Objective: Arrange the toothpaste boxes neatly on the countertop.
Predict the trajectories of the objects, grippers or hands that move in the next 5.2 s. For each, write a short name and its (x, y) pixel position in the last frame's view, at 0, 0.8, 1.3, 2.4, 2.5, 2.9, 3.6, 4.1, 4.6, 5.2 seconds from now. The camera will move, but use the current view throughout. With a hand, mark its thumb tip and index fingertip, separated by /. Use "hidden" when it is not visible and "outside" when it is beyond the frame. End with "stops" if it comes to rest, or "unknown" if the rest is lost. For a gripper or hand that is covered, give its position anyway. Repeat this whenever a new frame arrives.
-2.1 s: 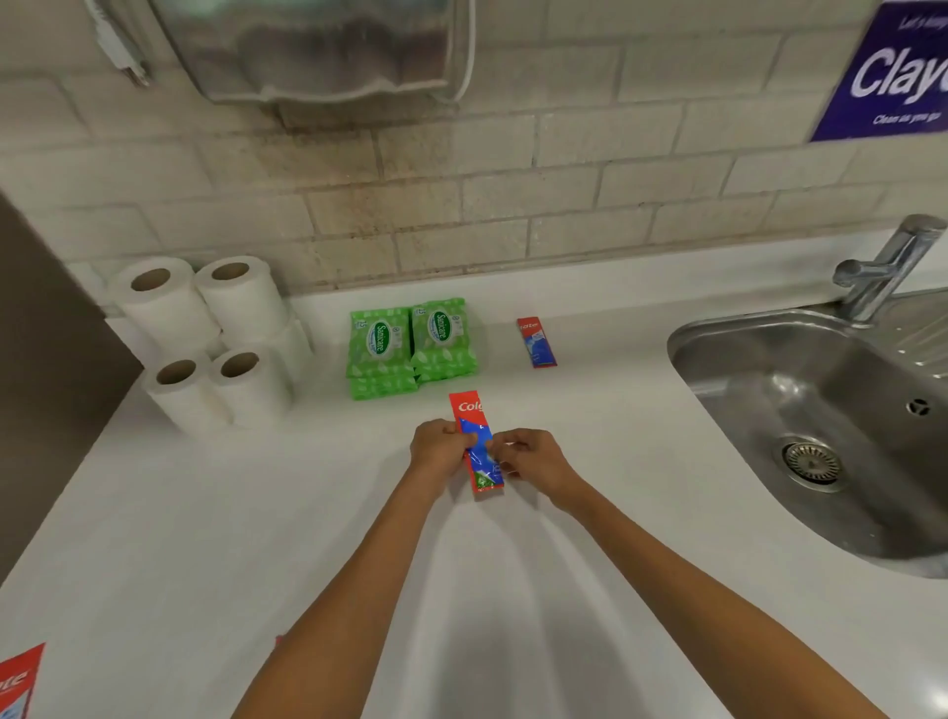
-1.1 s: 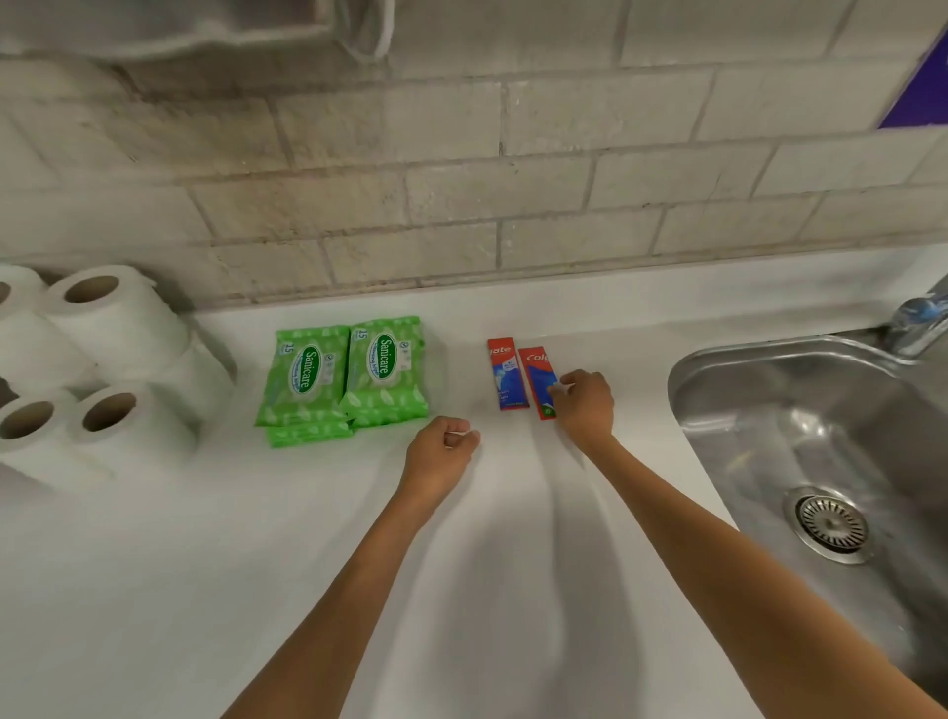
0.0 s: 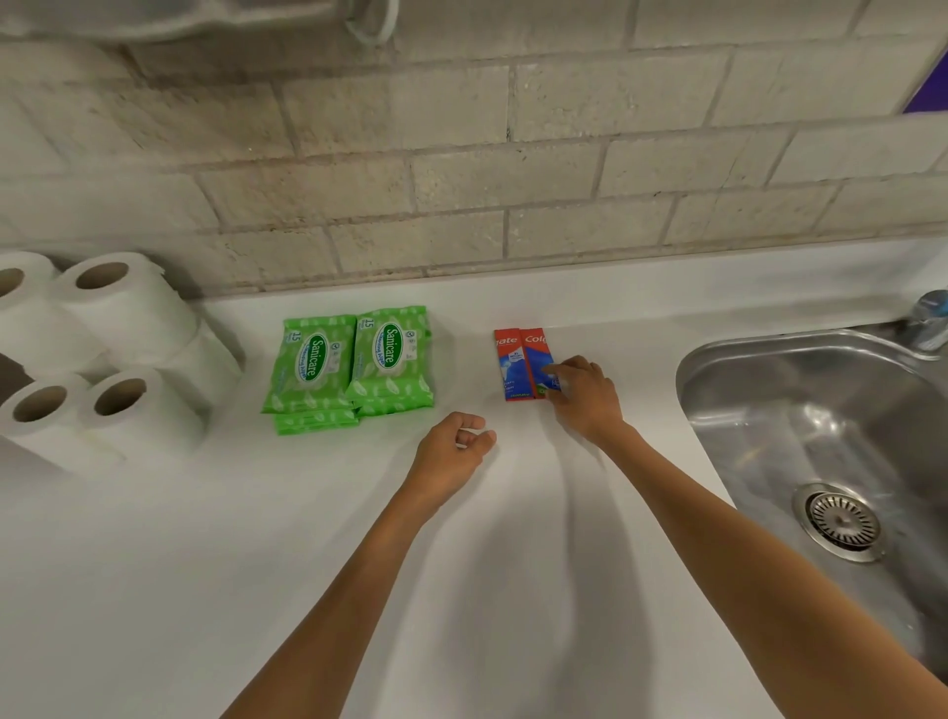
red and blue Colgate toothpaste sachet: hidden outside outside outside (165, 705) (381, 537) (572, 374) (569, 371) (567, 361) (564, 359)
left hand: (490, 429)/(484, 423) (248, 612)/(240, 584) outside (155, 655)/(153, 665) (167, 607)/(165, 614) (339, 469)/(343, 465) (477, 426)/(471, 419) (495, 437)/(493, 427) (499, 440)/(494, 431) (482, 444)/(477, 432)
right hand: (547, 385)/(547, 366) (280, 562)/(282, 546) (170, 672)/(169, 656) (160, 639)/(180, 610) (177, 625)/(203, 599) (381, 532)/(385, 522) (576, 364)/(584, 360) (572, 387)/(576, 364) (565, 387)/(566, 361) (555, 381)/(552, 359)

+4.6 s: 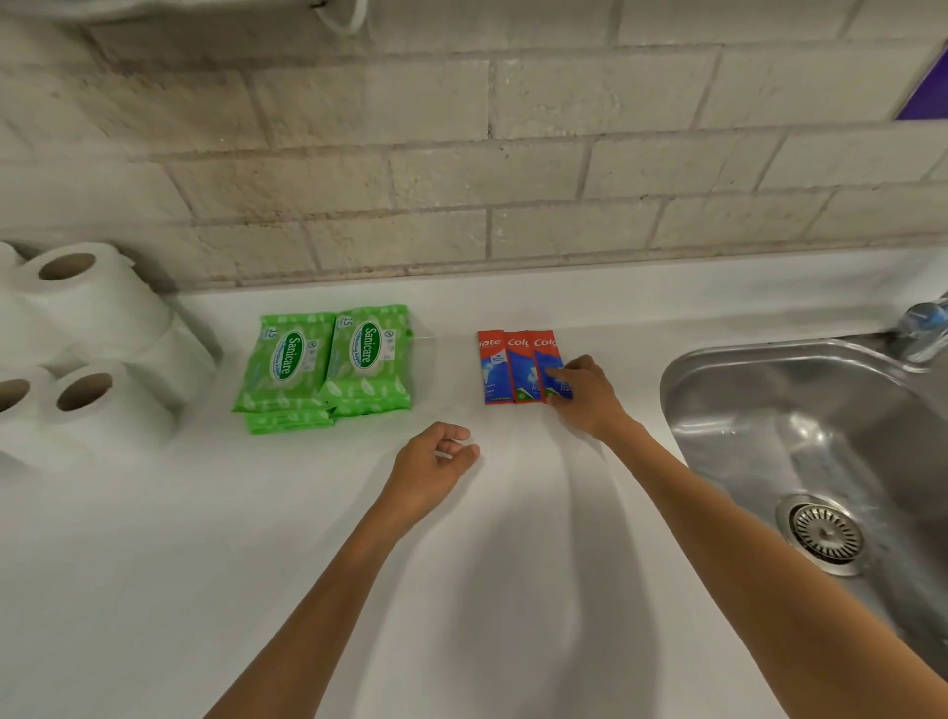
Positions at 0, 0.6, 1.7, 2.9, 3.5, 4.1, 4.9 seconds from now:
red and blue Colgate toothpaste sachet: hidden hidden outside outside (372, 519) (559, 413) (577, 381)
left hand: (475, 445)/(471, 435) (456, 449)/(452, 437) outside outside (360, 496)/(364, 506) (486, 428)/(489, 422) (499, 399)/(496, 390)
right hand: (546, 392)/(549, 365) (535, 386)/(534, 363) outside outside (388, 526)/(390, 529) (572, 409)/(575, 426) (581, 374)/(597, 361)

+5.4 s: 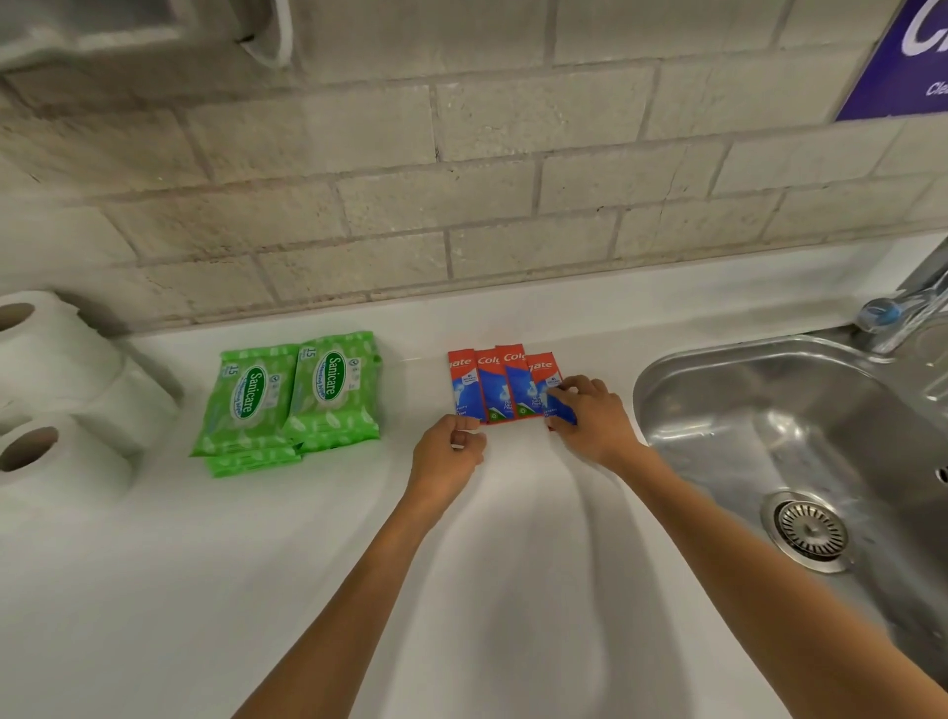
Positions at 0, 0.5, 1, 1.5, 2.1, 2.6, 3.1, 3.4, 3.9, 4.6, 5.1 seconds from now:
red and blue Colgate toothpaste sachet: (551, 388) (543, 376) stops
left hand: (476, 433)/(475, 422) (472, 433)/(470, 424) (468, 434)/(465, 419) (494, 408)/(485, 367) (492, 407)/(482, 370) (493, 406)/(483, 369) (481, 403)/(467, 367) (484, 409)/(467, 370) (486, 406)/(467, 368) (486, 407)/(463, 368) (445, 389)/(437, 358)
right hand: (547, 414)/(550, 383) (544, 397)/(546, 368) (539, 398)/(543, 371) (516, 398)/(521, 363) (509, 401)/(513, 369) (509, 400)/(513, 367) (507, 402)/(509, 366) (500, 405)/(499, 375) (501, 409)/(498, 376) (500, 408)/(499, 375) (484, 387)/(488, 368)

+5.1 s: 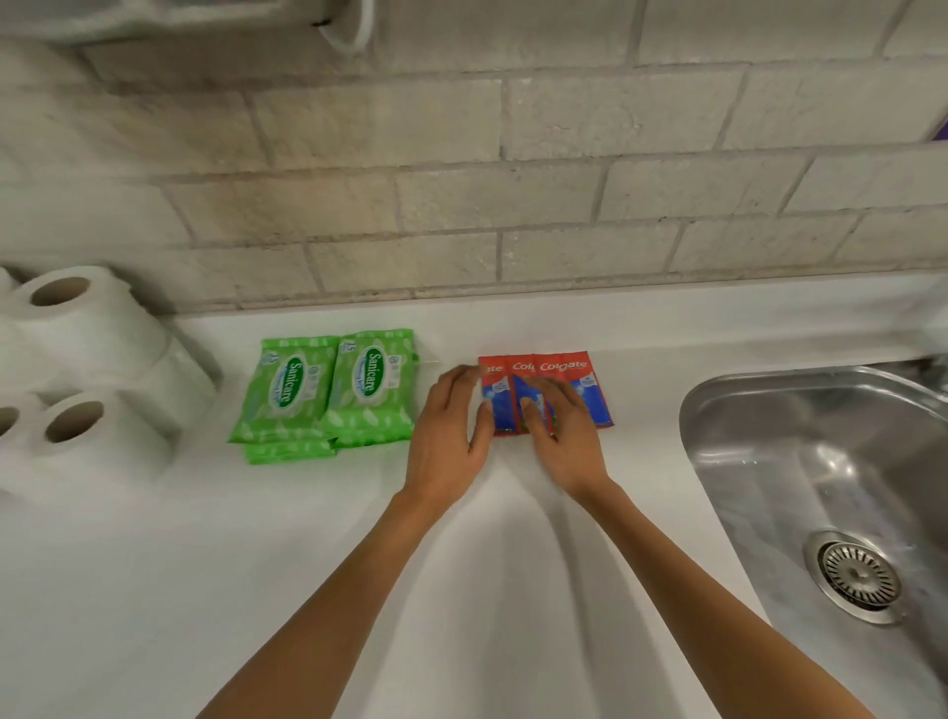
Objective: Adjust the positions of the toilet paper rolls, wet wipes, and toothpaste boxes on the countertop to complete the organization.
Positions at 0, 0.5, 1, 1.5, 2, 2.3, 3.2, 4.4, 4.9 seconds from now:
left hand: (486, 397)/(477, 363) (235, 396)/(208, 363) (248, 398)/(236, 389) (262, 414)/(272, 392) (259, 404)/(251, 380) (337, 441)/(329, 390) (196, 477)/(206, 443) outside/(22, 385) outside/(17, 379)
right hand: (524, 397)/(527, 377) (423, 409)/(440, 396) (357, 388)/(387, 371) (357, 391)/(376, 375) (362, 390)/(378, 373) (365, 396)/(388, 374) (266, 401)/(274, 375) (126, 367)/(157, 363) (98, 374)/(139, 366)

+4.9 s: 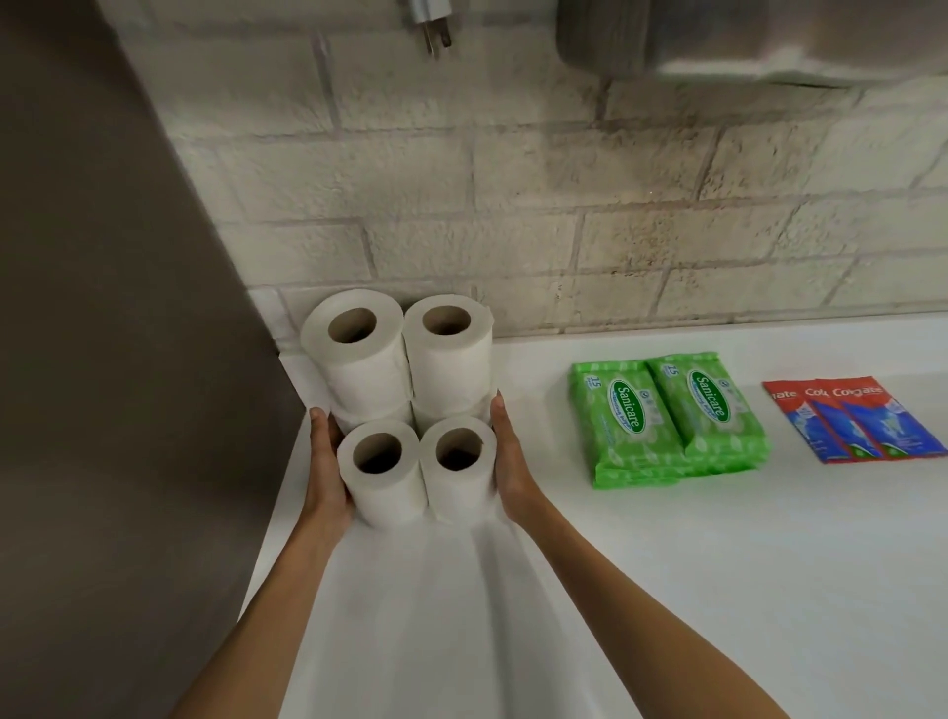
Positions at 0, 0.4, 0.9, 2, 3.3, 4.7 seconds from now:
white toilet paper roll: (384, 473) (382, 474) (384, 473) (341, 281) stops
white toilet paper roll: (459, 468) (461, 471) (462, 471) (455, 259) (449, 271) (449, 271)
left hand: (321, 406)/(370, 399) (313, 450)/(339, 433) (427, 501)/(362, 450) (386, 324)/(300, 273) (313, 366)/(285, 351) (329, 388)/(340, 383)
right hand: (485, 395)/(472, 388) (490, 442)/(499, 418) (438, 515)/(475, 445) (421, 302)/(481, 230) (487, 367)/(518, 342) (463, 395)/(493, 371)

